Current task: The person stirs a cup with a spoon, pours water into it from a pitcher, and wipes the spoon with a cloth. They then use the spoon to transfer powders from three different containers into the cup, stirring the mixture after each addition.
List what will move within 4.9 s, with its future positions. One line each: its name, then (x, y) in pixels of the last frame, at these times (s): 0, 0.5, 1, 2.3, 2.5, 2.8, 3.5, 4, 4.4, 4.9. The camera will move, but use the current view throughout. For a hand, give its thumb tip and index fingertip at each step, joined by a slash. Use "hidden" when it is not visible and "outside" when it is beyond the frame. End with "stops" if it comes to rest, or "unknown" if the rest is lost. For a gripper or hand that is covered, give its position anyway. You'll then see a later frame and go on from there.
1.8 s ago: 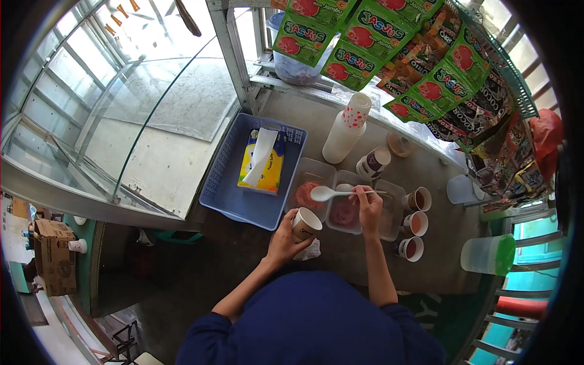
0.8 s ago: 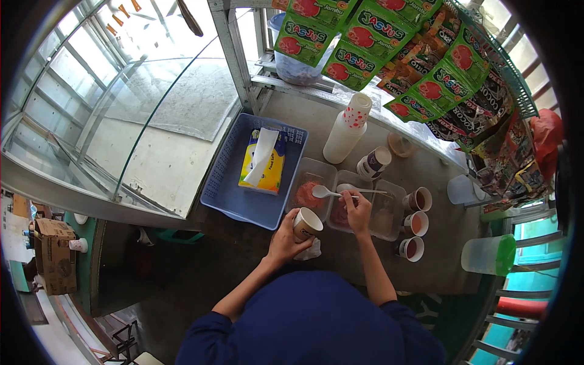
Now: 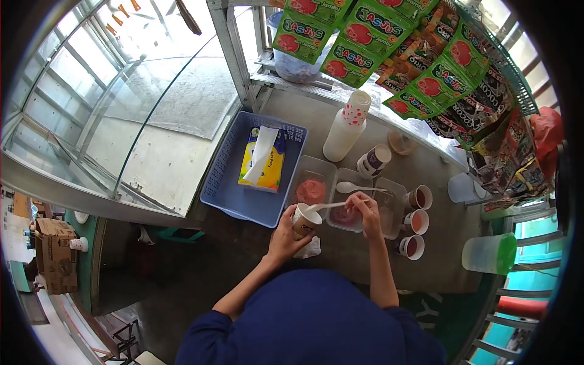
white plastic spoon: (334, 204) (333, 191) (334, 194) (336, 194) (335, 206) (341, 189) (339, 192) (331, 221) (328, 225) (351, 195)
right hand: (352, 198)/(345, 205) (344, 189)/(340, 191) (357, 189)/(349, 192) (359, 188)/(351, 193) (354, 196)/(348, 205) (354, 187)/(348, 193) (353, 190)/(345, 196) (344, 215)/(341, 229) (336, 230)/(338, 231) (371, 201)/(361, 208)

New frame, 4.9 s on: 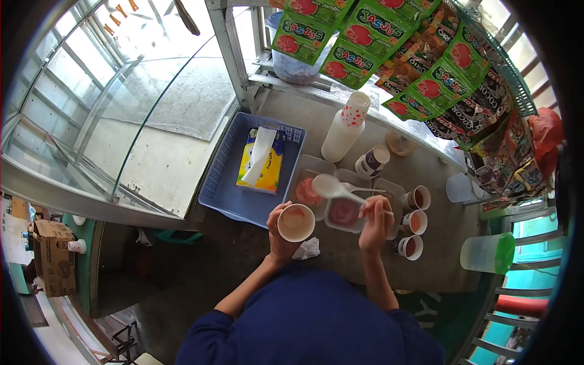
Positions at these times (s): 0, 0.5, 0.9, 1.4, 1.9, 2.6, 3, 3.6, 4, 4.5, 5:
printed paper cup: (296, 223) (301, 228) (310, 230) (306, 224) (303, 220) (304, 220) (302, 220) (300, 227) (297, 235) (297, 240) (315, 239)
white plastic spoon: (350, 196) (332, 196) (331, 195) (331, 195) (338, 196) (327, 219) (341, 193) (331, 192) (337, 191) (351, 202) (342, 251)
left hand: (311, 226)/(283, 210) (312, 239)/(286, 213) (317, 246)/(301, 215) (314, 239)/(293, 211) (314, 235)/(293, 208) (313, 236)/(294, 207) (312, 236)/(292, 207) (307, 243)/(292, 212) (302, 252)/(290, 221) (308, 258)/(289, 224) (326, 256)/(303, 224)
right hand: (370, 203)/(360, 209) (341, 197)/(337, 199) (342, 196)/(337, 198) (342, 196)/(336, 198) (362, 195)/(351, 201) (340, 214)/(336, 222) (358, 186)/(350, 194) (345, 190)/(338, 194) (361, 192)/(351, 195) (388, 207)/(375, 212) (366, 249)/(365, 253)

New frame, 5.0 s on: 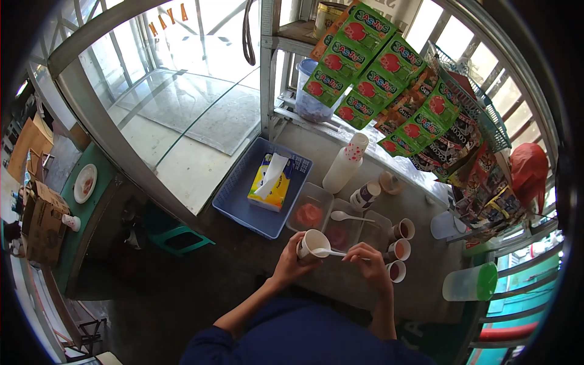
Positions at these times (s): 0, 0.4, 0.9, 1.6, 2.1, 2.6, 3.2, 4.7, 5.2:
printed paper cup: (313, 246) (294, 253) (285, 249) (279, 247) (278, 259) (277, 277) (286, 271) (310, 234) (311, 234)
white plastic spoon: (337, 254) (336, 212) (326, 216) (326, 216) (329, 217) (331, 226) (329, 218) stops
left hand: (320, 263)/(304, 232) (302, 266)/(287, 239) (290, 264)/(280, 235) (283, 263)/(275, 232) (283, 275)/(274, 246) (282, 291)/(271, 262) (291, 286)/(280, 256) (315, 248)/(304, 220) unknown
right hand: (357, 251)/(355, 257) (347, 211)/(341, 214) (339, 216)/(332, 218) (340, 217)/(333, 218) (344, 222)/(337, 222) (347, 231)/(338, 230) (339, 220)/(333, 220) stops

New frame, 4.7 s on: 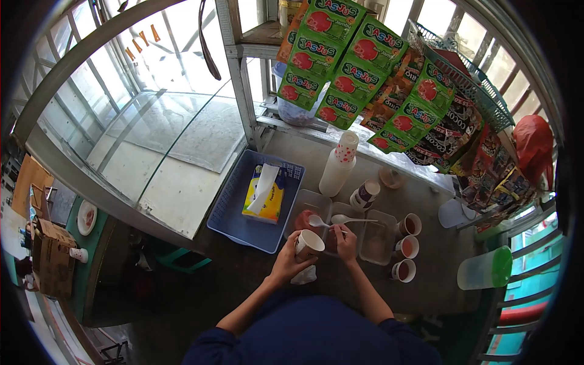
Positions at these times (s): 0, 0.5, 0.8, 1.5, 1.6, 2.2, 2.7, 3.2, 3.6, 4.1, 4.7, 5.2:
printed paper cup: (308, 245) (310, 245) (310, 245) (310, 240) (310, 239) (307, 240) (305, 238) (304, 244) (304, 243) (304, 241) (298, 250) (345, 264)
white plastic spoon: (327, 225) (327, 224) (333, 220) (342, 214) (341, 214) (337, 218) (337, 220) (336, 229) (334, 230) (334, 231) (322, 250) (371, 270)
right hand: (337, 225)/(332, 228) (338, 223)/(331, 226) (345, 219)/(338, 221) (359, 216)/(350, 217) (359, 216)/(350, 218) (353, 217)/(344, 219) (361, 219)/(350, 223) (362, 228)/(351, 235) (362, 229)/(350, 236) (360, 230)/(349, 237) (347, 249)/(338, 253) (391, 270)/(381, 272)

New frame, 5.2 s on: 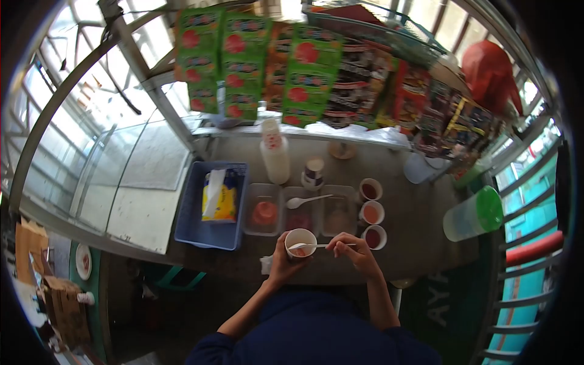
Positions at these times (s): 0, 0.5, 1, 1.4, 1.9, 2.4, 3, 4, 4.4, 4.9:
printed paper cup: (300, 245) (350, 221) (349, 216) (353, 218) stops
white plastic spoon: (318, 245) (399, 217) (383, 215) (386, 215) (379, 216) (385, 215) (385, 215) (385, 214) (384, 215) (380, 216)
left hand: (311, 259)/(291, 232) (355, 235)/(340, 207) (347, 232)/(348, 203) (354, 233)/(352, 204) (353, 234)/(351, 204) unknown
right hand: (339, 242)/(330, 246) (417, 216)/(410, 219) (398, 209)/(392, 216) (406, 208)/(398, 215) (395, 212)/(388, 219) (397, 210)/(392, 217) (406, 209)/(398, 216) (398, 210)/(392, 217) (404, 209)/(397, 216) (400, 209)/(392, 216)

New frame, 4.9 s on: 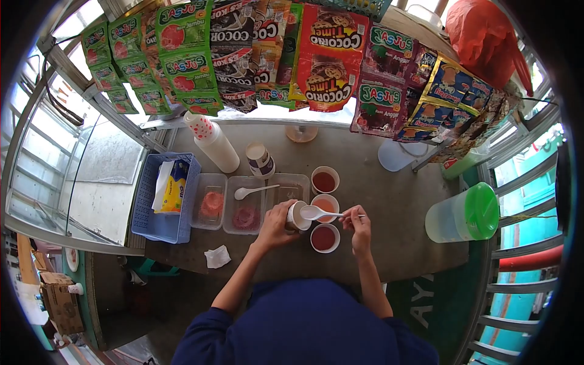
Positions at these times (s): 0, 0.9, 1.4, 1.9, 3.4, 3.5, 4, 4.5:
printed paper cup: (298, 216) (299, 217) (298, 217) (289, 223) (291, 255) (292, 255) (293, 254) (291, 250)
white plastic spoon: (329, 214) (336, 214) (339, 213) (297, 222) (291, 255) (290, 254) (294, 256) (294, 257)
left hand: (298, 234)/(295, 200) (298, 234)/(295, 200) (298, 234)/(294, 200) (298, 240)/(283, 206) (296, 273)/(291, 240) (296, 273)/(292, 239) (295, 273)/(288, 237) (292, 269)/(287, 234)
right hand: (356, 207)/(346, 216) (353, 209)/(346, 217) (366, 208)/(356, 214) (310, 233)/(309, 231) (293, 265)/(295, 263) (293, 264)/(295, 262) (297, 262)/(299, 261) (307, 268)/(306, 264)

